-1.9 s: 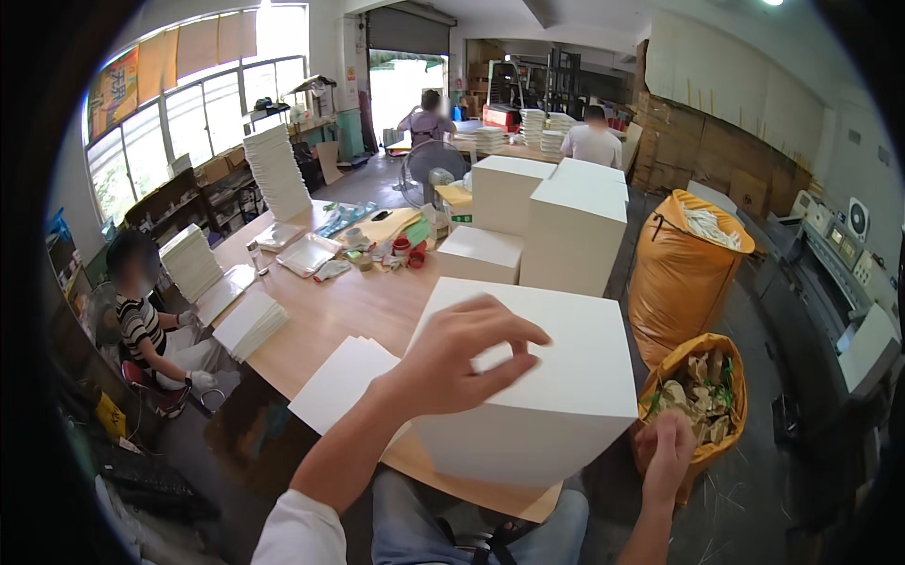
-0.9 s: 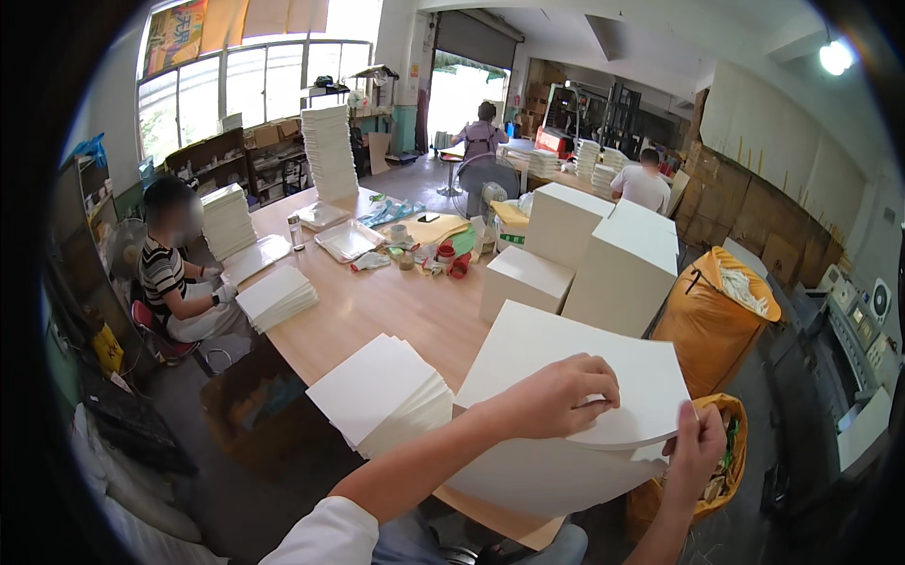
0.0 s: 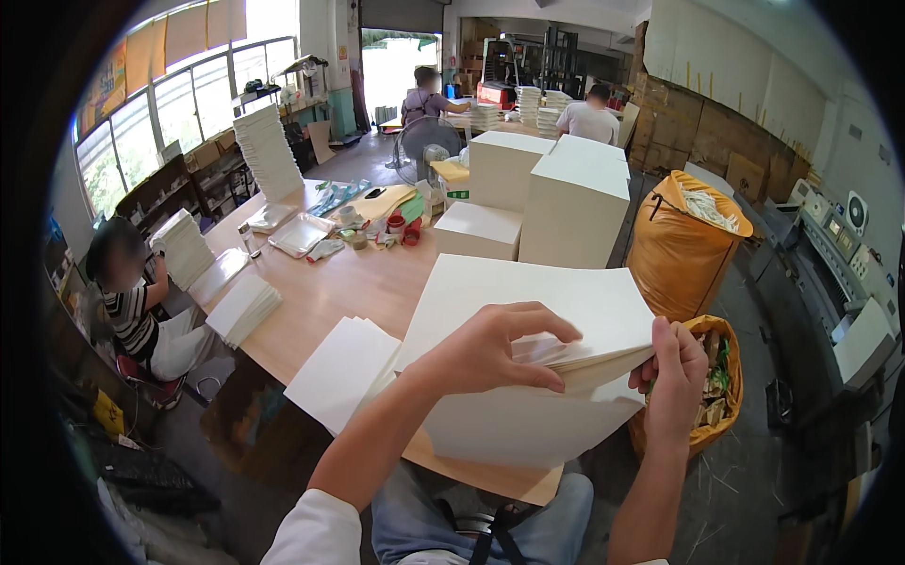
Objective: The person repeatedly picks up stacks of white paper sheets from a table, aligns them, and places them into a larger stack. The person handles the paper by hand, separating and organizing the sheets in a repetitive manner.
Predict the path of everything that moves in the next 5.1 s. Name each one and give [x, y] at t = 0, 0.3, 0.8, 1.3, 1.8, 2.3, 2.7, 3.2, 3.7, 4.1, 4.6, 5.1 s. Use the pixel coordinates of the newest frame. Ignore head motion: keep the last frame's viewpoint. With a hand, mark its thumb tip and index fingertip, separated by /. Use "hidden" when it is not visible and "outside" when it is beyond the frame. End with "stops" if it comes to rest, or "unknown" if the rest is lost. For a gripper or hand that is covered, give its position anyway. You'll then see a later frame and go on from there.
left hand: [557, 382]/[576, 336] [563, 370]/[584, 337] [573, 359]/[592, 322] [560, 373]/[580, 345] [558, 381]/[575, 347] [566, 390]/[581, 361] [573, 380]/[594, 333] [567, 350]/[587, 343] [562, 399]/[585, 349] [564, 366]/[597, 331] [560, 387]/[579, 349] [562, 394]/[588, 352]
right hand: [659, 318]/[659, 362] [657, 317]/[657, 358] [646, 321]/[646, 363] [655, 325]/[651, 365] [665, 330]/[658, 365] [586, 411]/[585, 382] [635, 387]/[646, 392] [645, 327]/[648, 366] [655, 323]/[653, 360] [653, 320]/[648, 361] [651, 323]/[650, 359] [656, 320]/[649, 353]

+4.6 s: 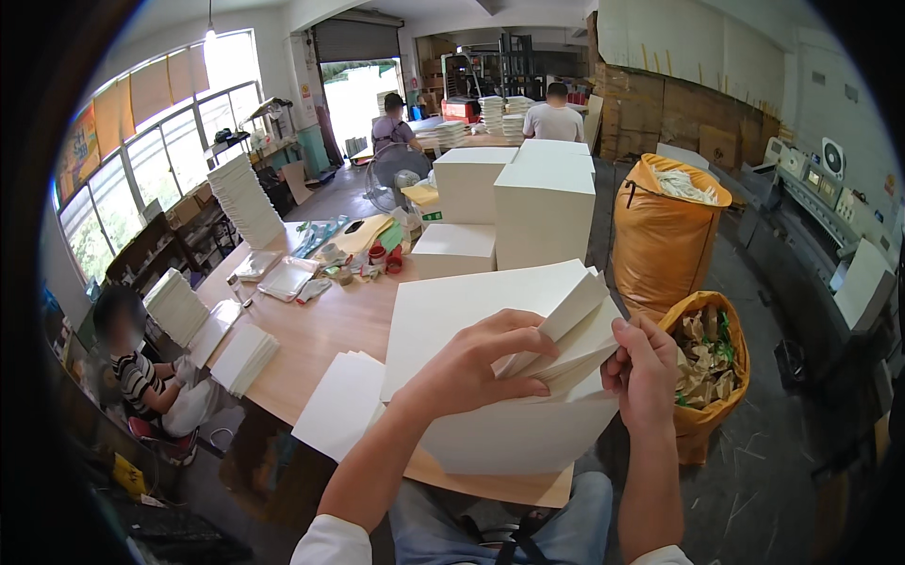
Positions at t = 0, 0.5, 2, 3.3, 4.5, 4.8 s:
left hand: [540, 392]/[552, 353] [543, 399]/[561, 355] [547, 385]/[578, 336] [558, 397]/[566, 355] [549, 368]/[567, 346] [553, 390]/[565, 355]
right hand: [621, 315]/[625, 352] [625, 312]/[623, 345] [568, 420]/[562, 381] [627, 321]/[630, 361] [620, 326]/[626, 360] [623, 328]/[627, 364]

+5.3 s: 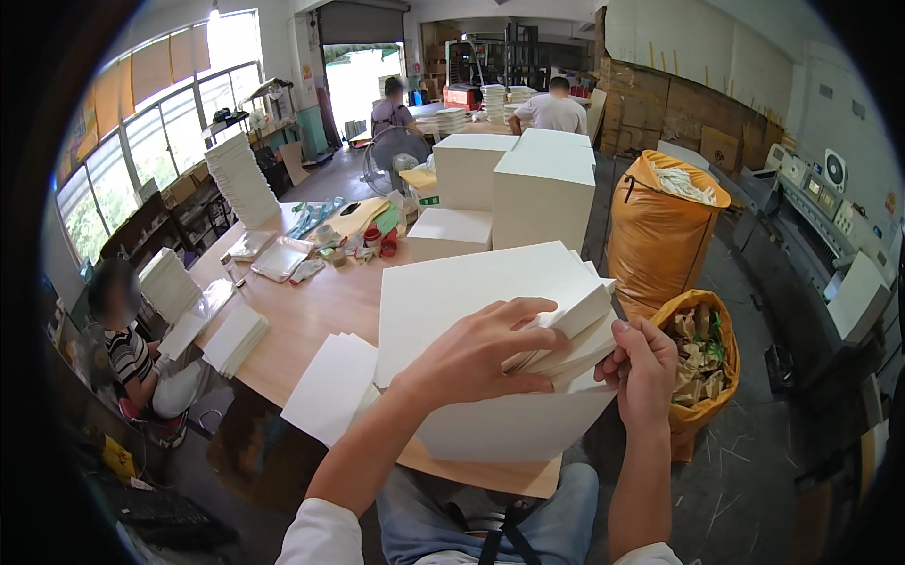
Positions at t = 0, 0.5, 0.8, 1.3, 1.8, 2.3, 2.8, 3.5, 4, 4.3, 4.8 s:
bundle of white paper sheets: [484, 307] [485, 307] [493, 308] [490, 306] [499, 343] [433, 343] [323, 366] [341, 383] [326, 384] stops
left hand: [544, 385]/[559, 349] [542, 385]/[561, 346] [547, 393]/[595, 343] [387, 366]/[388, 333] [381, 429]/[394, 407] [362, 417]/[372, 398] [306, 421]/[310, 408] [308, 432]/[318, 435] [508, 341]/[517, 325] [543, 353]/[545, 344] [534, 358]/[540, 341]
right hand: [619, 318]/[618, 354] [616, 357]/[628, 373] [536, 420]/[549, 377] [519, 424]/[547, 366] [543, 402]/[558, 377] [559, 386]/[581, 350] [565, 391]/[585, 350] [590, 380]/[601, 346] [629, 361]/[633, 377] [626, 371]/[644, 392] [614, 320]/[624, 358]

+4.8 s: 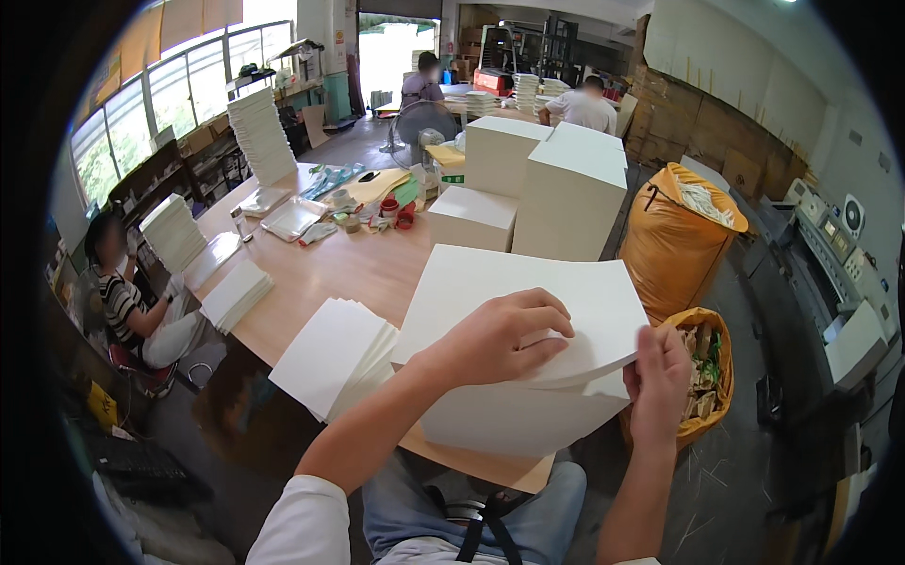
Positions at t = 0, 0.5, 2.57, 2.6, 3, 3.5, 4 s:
left hand: [559, 354]/[566, 338] [553, 390]/[573, 339] [564, 371]/[579, 330] [564, 371]/[578, 331] [554, 381]/[570, 345] [560, 385]/[587, 332] [564, 374]/[580, 331]
right hand: [643, 327]/[648, 366] [650, 319]/[644, 364] [645, 315]/[636, 357] [641, 314]/[635, 356] [660, 330]/[653, 362] [562, 411]/[564, 377] [633, 385]/[646, 408]

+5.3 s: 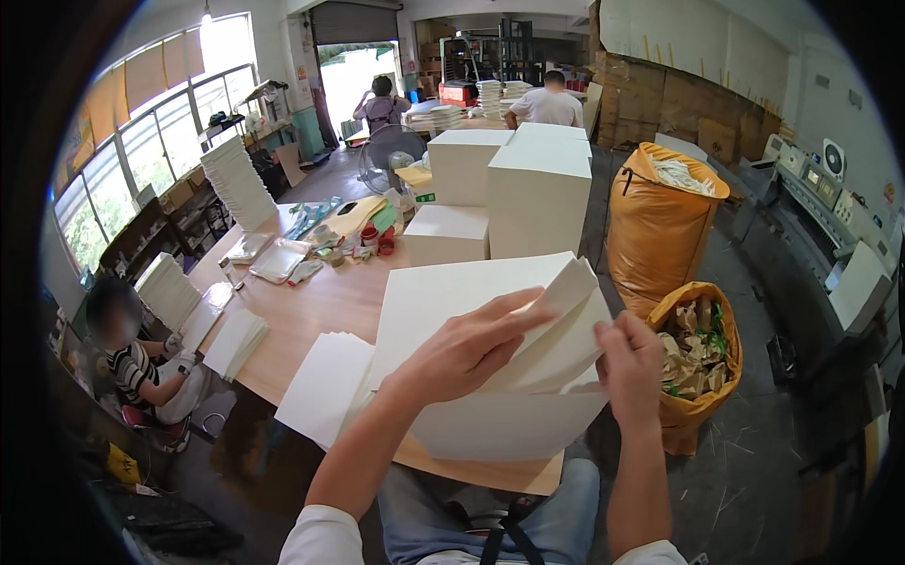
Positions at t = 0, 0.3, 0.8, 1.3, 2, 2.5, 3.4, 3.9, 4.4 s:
left hand: [523, 351]/[549, 329] [531, 386]/[541, 348] [536, 383]/[549, 347] [530, 371]/[547, 349] [545, 401]/[585, 366] [557, 380]/[571, 334] [540, 370]/[556, 350] [542, 389]/[555, 349] [538, 375]/[556, 348]
right hand: [599, 317]/[604, 354] [613, 309]/[616, 347] [609, 312]/[608, 348] [614, 314]/[613, 348] [551, 417]/[557, 377] [555, 410]/[565, 377] [600, 325]/[609, 358] [608, 322]/[612, 357] [607, 321]/[610, 357]

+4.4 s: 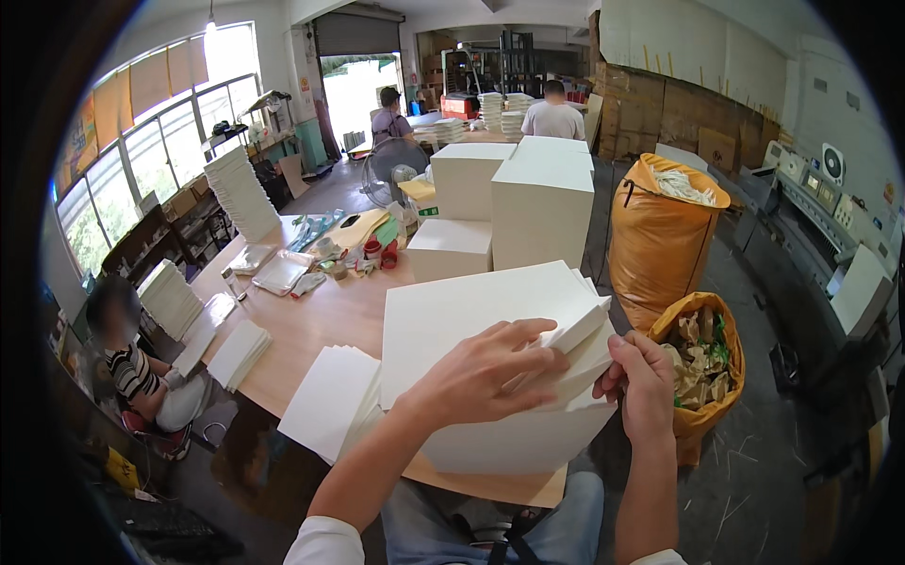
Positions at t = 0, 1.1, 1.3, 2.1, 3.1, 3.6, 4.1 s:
bundle of white paper sheets: [486, 326] [486, 328] [486, 328] [491, 331] [505, 360] [311, 367] [332, 392]
left hand: [544, 391]/[562, 364] [550, 376]/[571, 353] [547, 390]/[563, 367] [549, 404]/[589, 353] [447, 411]/[478, 405] [285, 429]/[294, 413] [322, 429]/[328, 422]
right hand: [612, 336]/[616, 372] [605, 347]/[604, 379] [616, 339]/[610, 370] [534, 444]/[546, 394] [553, 414]/[576, 386] [548, 417]/[569, 374] [548, 420]/[571, 376]

